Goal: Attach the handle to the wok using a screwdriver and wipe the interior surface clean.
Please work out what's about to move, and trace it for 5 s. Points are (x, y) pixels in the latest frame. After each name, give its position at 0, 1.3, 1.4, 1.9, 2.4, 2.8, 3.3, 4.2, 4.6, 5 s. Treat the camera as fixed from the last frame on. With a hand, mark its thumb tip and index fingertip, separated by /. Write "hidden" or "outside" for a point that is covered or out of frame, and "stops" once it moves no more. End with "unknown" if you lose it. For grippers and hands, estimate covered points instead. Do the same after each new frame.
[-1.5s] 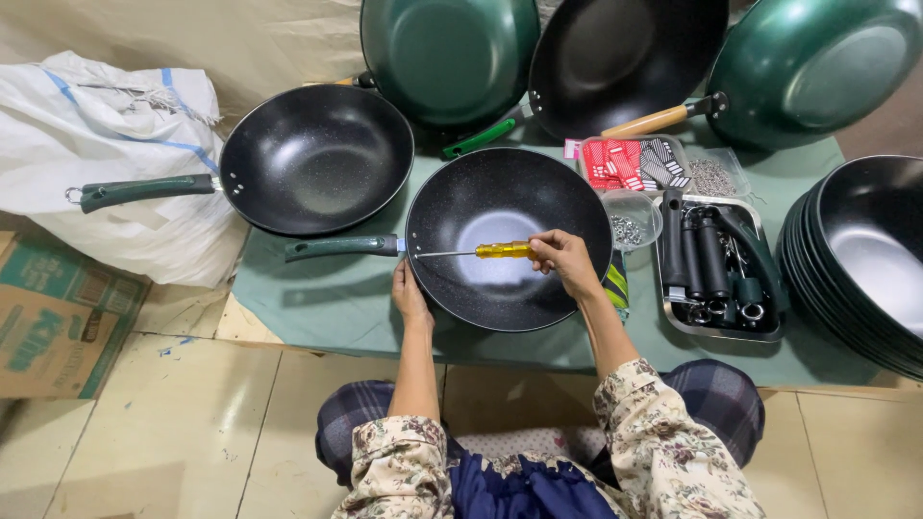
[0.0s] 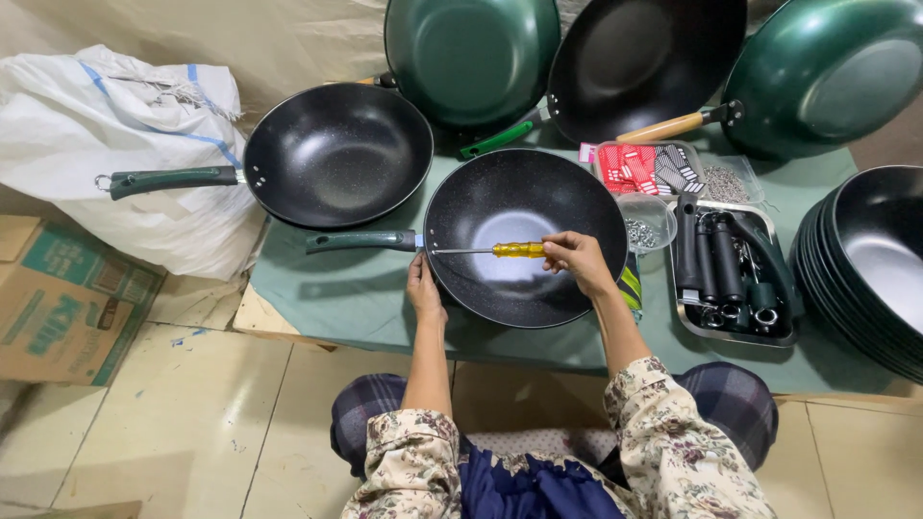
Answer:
yellow-handled screwdriver: (506, 249) (511, 258) (514, 261) (650, 282) (701, 339) (690, 288) (683, 285) stops
left hand: (424, 254)/(426, 251) (440, 261)/(435, 250) (474, 256)/(462, 246) (614, 265)/(606, 243) (674, 318)/(677, 303) (659, 284)/(663, 281) (659, 289)/(657, 288) (548, 330)/(540, 351) (552, 327)/(516, 330) (524, 328)/(510, 325)
right hand: (541, 245)/(543, 240) (543, 247)/(544, 249) (545, 247)/(545, 249) (653, 299)/(659, 289) (677, 355)/(689, 344) (662, 311)/(656, 305) (650, 308)/(650, 302) (618, 257)/(617, 250) (612, 301)/(618, 289) (606, 295)/(597, 305)

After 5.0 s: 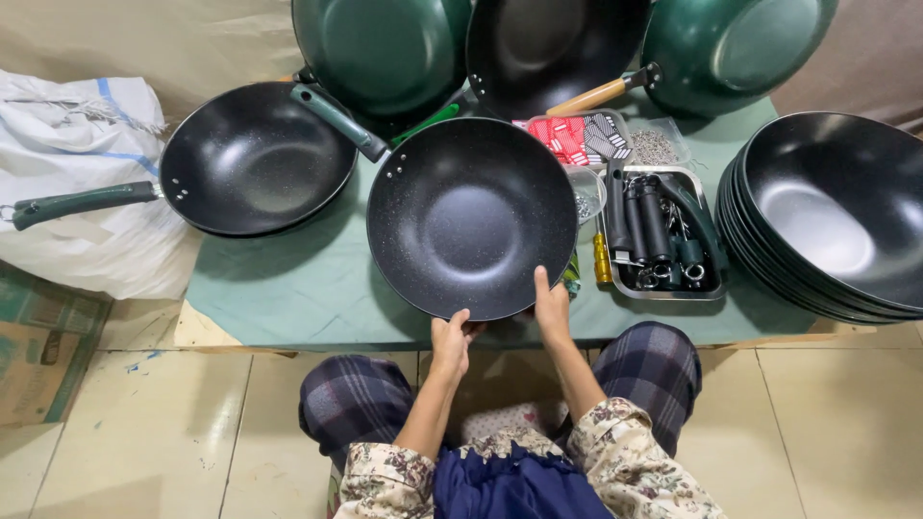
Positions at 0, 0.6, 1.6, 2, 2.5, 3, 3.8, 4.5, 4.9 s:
black speckled wok with green handle: (472, 219) (476, 233) (456, 226) (460, 225) (462, 217) (453, 206) (443, 207) stops
left hand: (467, 309)/(455, 307) (434, 315)/(423, 324) (440, 315)/(432, 316) (429, 304)/(418, 304) (398, 258)/(400, 271) (373, 224)/(368, 238) (356, 222)/(342, 220) (521, 258)/(522, 244) (517, 264)/(519, 252)
right hand: (537, 267)/(534, 277) (572, 231)/(571, 244) (541, 213)/(544, 209) (544, 249)/(555, 228) (520, 274)/(542, 254) (476, 270)/(515, 256) (506, 286)/(499, 277) (620, 204)/(626, 198) (629, 221)/(631, 218)

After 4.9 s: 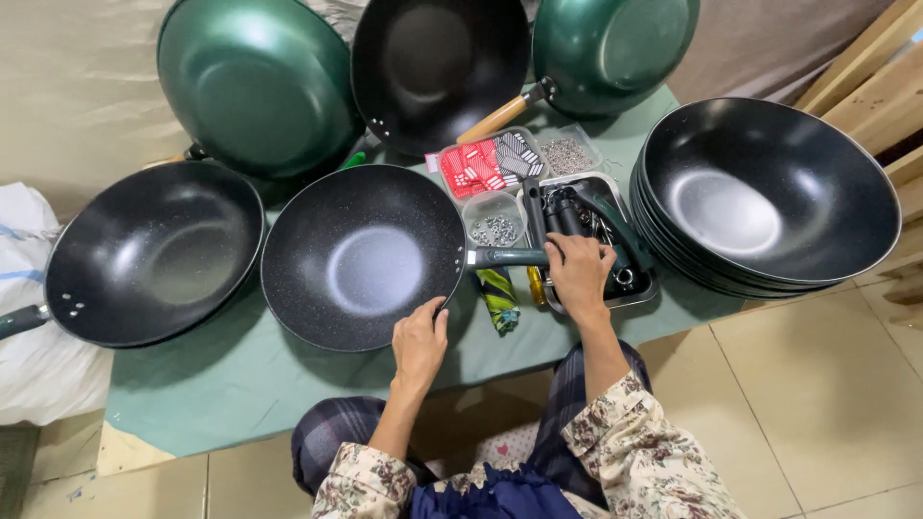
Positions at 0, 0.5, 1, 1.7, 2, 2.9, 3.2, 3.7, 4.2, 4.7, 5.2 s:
black-and-white striped tag: hidden hidden hidden (511, 152) (514, 139) (554, 239) (536, 211) (538, 173) (533, 170) (530, 169) (520, 186)
small metal bead chain: hidden hidden hidden hidden hidden hidden hidden hidden hidden (573, 133) (557, 161)
left hand: (444, 312)/(444, 300) (468, 230)/(472, 221) (475, 187)/(479, 182) (482, 185)/(484, 173) (528, 165)/(510, 155) (554, 253)/(546, 250) (540, 221)/(535, 228) (538, 184)/(538, 193) (534, 176)/(533, 184) (528, 175)/(531, 182) (518, 191)/(519, 192)
right hand: (546, 245)/(548, 240) (549, 208)/(548, 204) (503, 171)/(506, 168) (519, 156)/(521, 151) (526, 145)/(525, 137) (561, 239)/(565, 231) (574, 194)/(573, 188) (569, 165)/(564, 169) (569, 164)/(565, 167) (571, 129)/(576, 134) (559, 153)/(557, 158)

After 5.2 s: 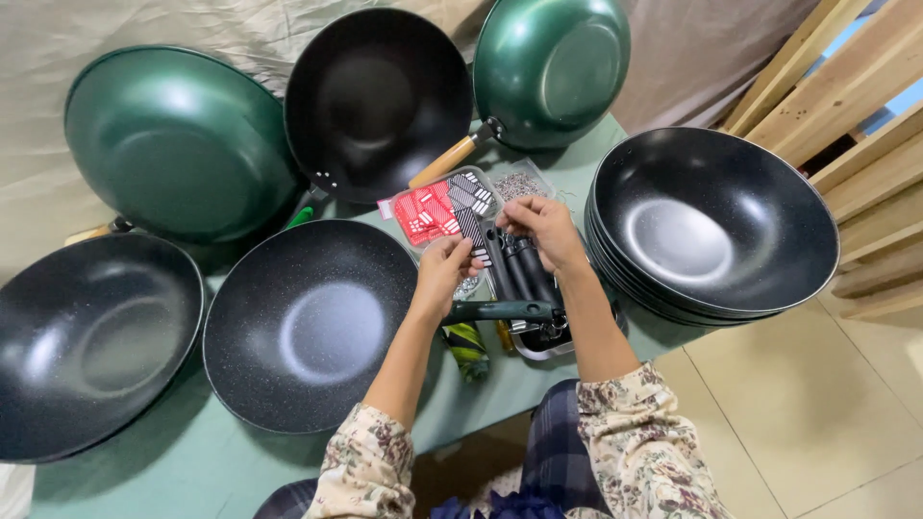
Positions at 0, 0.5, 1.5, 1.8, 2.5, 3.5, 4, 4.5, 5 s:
black-and-white striped tag: (472, 235) (448, 335) (434, 350) (433, 359) (457, 375) (441, 354) stops
small metal bead chain: (503, 212) (454, 307) (434, 343) (434, 351) (434, 349) (436, 335) (434, 335) (433, 339) (435, 346)
left hand: (469, 241)/(471, 239) (446, 339)/(451, 325) (423, 334)/(446, 341) (430, 340)/(440, 340) (443, 357)/(446, 353) (433, 343)/(435, 351) (430, 341)/(428, 345) (427, 346)/(428, 340) (433, 352)/(431, 352)
right hand: (505, 205)/(503, 209) (456, 301)/(456, 304) (439, 349)/(440, 347) (438, 359)/(436, 356) (436, 348)/(435, 345) (443, 335)/(440, 335) (440, 339)/(437, 338) (438, 338)/(436, 336) (438, 354)/(434, 344)

